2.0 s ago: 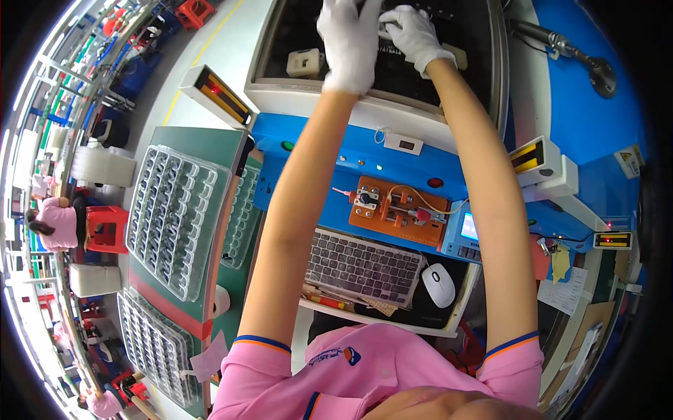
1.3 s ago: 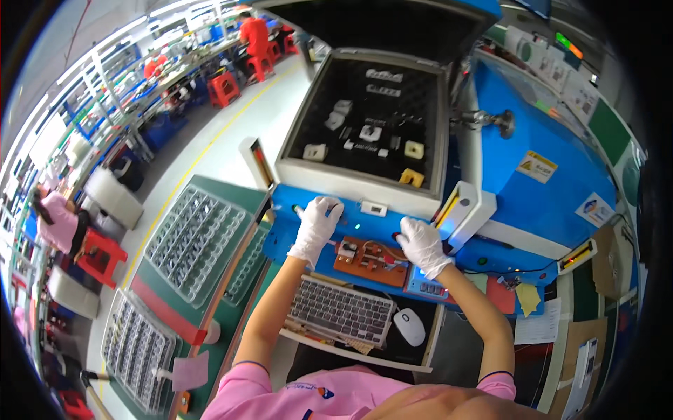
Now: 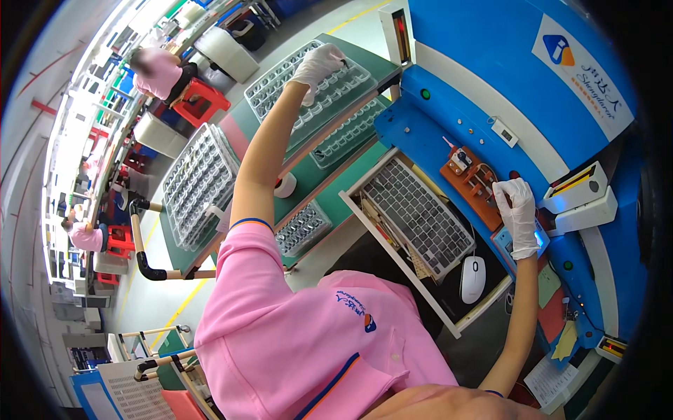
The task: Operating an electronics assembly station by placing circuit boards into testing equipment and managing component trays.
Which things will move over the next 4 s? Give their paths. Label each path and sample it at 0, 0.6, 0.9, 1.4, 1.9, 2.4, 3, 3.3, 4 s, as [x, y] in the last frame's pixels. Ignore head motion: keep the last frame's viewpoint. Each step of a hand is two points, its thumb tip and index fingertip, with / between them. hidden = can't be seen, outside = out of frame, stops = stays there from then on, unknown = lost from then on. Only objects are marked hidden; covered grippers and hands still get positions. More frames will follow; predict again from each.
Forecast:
small black earbud: [461, 161] [461, 161] [461, 161] [461, 161] [461, 161] [461, 161] [465, 159] [480, 174] [516, 214]
small black earbud: hidden hidden hidden hidden hidden hidden [204, 108] [385, 106] hidden
left hand: [341, 63]/[341, 57] [350, 63]/[344, 59] [353, 62]/[345, 59] [349, 60]/[345, 58] [243, 77]/[182, 66] [194, 140]/[192, 142] [202, 104]/[200, 100] [383, 115]/[381, 107] [468, 165]/[472, 155]
right hand: [497, 186]/[500, 190] [497, 188]/[500, 190] [497, 188]/[500, 188] [498, 187]/[500, 189] [496, 197]/[496, 179] [511, 206]/[511, 197] [475, 168]/[466, 151] [462, 159]/[459, 134] [514, 218]/[520, 201]

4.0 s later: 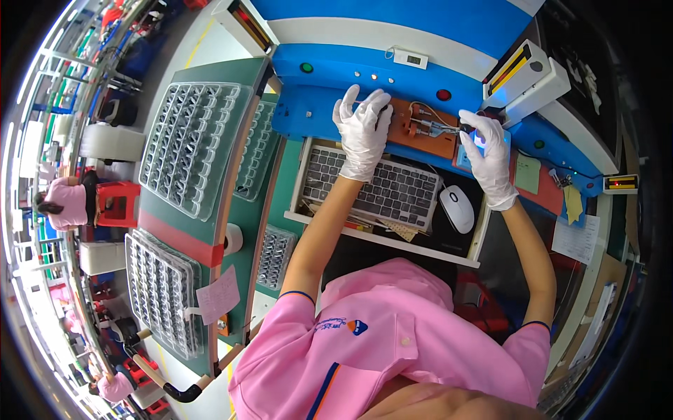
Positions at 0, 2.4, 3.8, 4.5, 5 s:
small black earbud: [465, 129] hidden [581, 72] hidden hidden
small black earbud: hidden hidden [497, 171] [191, 116] hidden
left hand: [388, 110]/[387, 99] [562, 185]/[563, 176] [494, 184]/[499, 171] [191, 121]/[190, 115] [171, 131]/[176, 119]
right hand: [465, 134]/[462, 116] [568, 60]/[564, 53] [556, 164]/[572, 149] [446, 122]/[443, 109] [443, 121]/[441, 85]

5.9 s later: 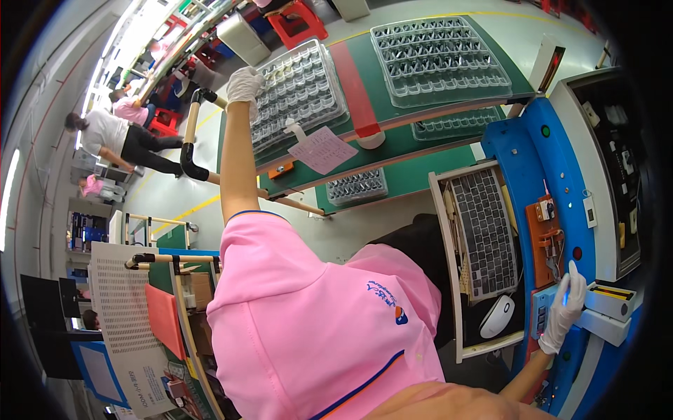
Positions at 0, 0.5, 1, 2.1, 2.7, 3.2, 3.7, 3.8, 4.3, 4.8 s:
small black earbud: [546, 210] [551, 215] [556, 220] [563, 289] [564, 284] [566, 279] [598, 220] [630, 187] [637, 168] hidden
small black earbud: hidden hidden [517, 177] hidden [548, 207] stops
left hand: [261, 77]/[256, 75] [270, 77]/[263, 72] [510, 185]/[515, 178] [549, 220]/[552, 216] [547, 218]/[551, 211] [547, 215]/[554, 213] [567, 217]/[579, 211] [608, 179]/[618, 176] [627, 168]/[630, 165] unknown
right hand: [569, 277]/[571, 262] [547, 229]/[549, 206] [555, 226]/[557, 213] [560, 295]/[568, 286] [559, 289]/[568, 279] [559, 285]/[572, 277] [594, 225]/[604, 212] [627, 197]/[633, 189] unknown

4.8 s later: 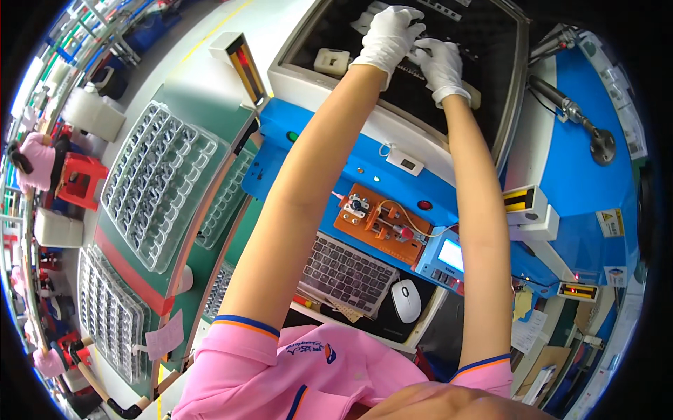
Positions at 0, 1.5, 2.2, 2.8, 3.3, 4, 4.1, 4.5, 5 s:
small black earbud: hidden [154, 138] [179, 135] hidden hidden hidden hidden hidden hidden
small black earbud: [356, 206] [356, 206] [356, 206] [356, 206] [356, 206] hidden hidden hidden [435, 236]
small black earbud: hidden hidden hidden hidden hidden hidden hidden [351, 226] [359, 204]
left hand: [420, 26]/[418, 16] [153, 153]/[152, 133] [173, 144]/[179, 135] [144, 161]/[151, 151] [92, 329]/[88, 318] [72, 299]/[67, 291] [67, 291]/[66, 279] [350, 218]/[351, 207] [362, 199]/[365, 190]
right hand: [419, 48]/[418, 43] [395, 229]/[389, 205] [391, 226]/[411, 187] [397, 224]/[410, 186] [400, 222]/[388, 208] [365, 208]/[352, 198] [357, 202]/[347, 189] [378, 214]/[370, 204] [436, 241]/[432, 231]

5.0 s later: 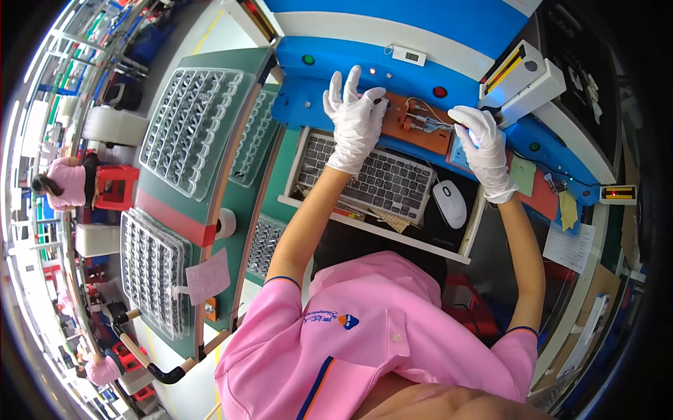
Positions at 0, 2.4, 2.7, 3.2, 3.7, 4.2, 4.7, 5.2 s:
small black earbud: hidden hidden [547, 178] [504, 160] [417, 136] [278, 120] [184, 180] [190, 182]
small black earbud: [457, 121] hidden hidden [575, 78] [575, 78] hidden hidden hidden
left hand: [383, 104]/[383, 93] [599, 119]/[604, 108] [536, 188]/[542, 179] [505, 161]/[517, 154] [508, 157]/[527, 144] [278, 134]/[281, 117] [183, 185]/[185, 172] [165, 204]/[166, 188]
right hand: [460, 126]/[452, 113] [578, 83]/[578, 73] [573, 79]/[570, 68] [583, 184]/[595, 184] [587, 190]/[602, 190] [451, 139]/[443, 116] [439, 124]/[434, 116] [443, 115]/[438, 78]

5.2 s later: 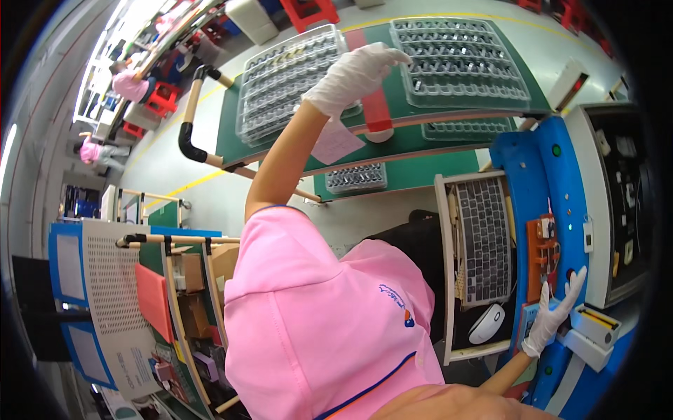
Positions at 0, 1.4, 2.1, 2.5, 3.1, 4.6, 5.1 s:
small black earbud: [547, 227] hidden [563, 302] [553, 305] [551, 265] hidden hidden
small black earbud: hidden [334, 39] [551, 229] [552, 229] [553, 230] hidden hidden
left hand: [383, 67]/[398, 62] [349, 45]/[343, 37] [547, 235]/[557, 229] [549, 234]/[556, 227] [546, 233]/[557, 227] [637, 196]/[639, 192] [639, 194]/[640, 189]
right hand: [553, 284]/[580, 268] [549, 228]/[555, 214] [560, 301]/[570, 294] [547, 307]/[559, 301] [546, 270]/[555, 262] [629, 209]/[634, 202] [631, 208]/[635, 200]

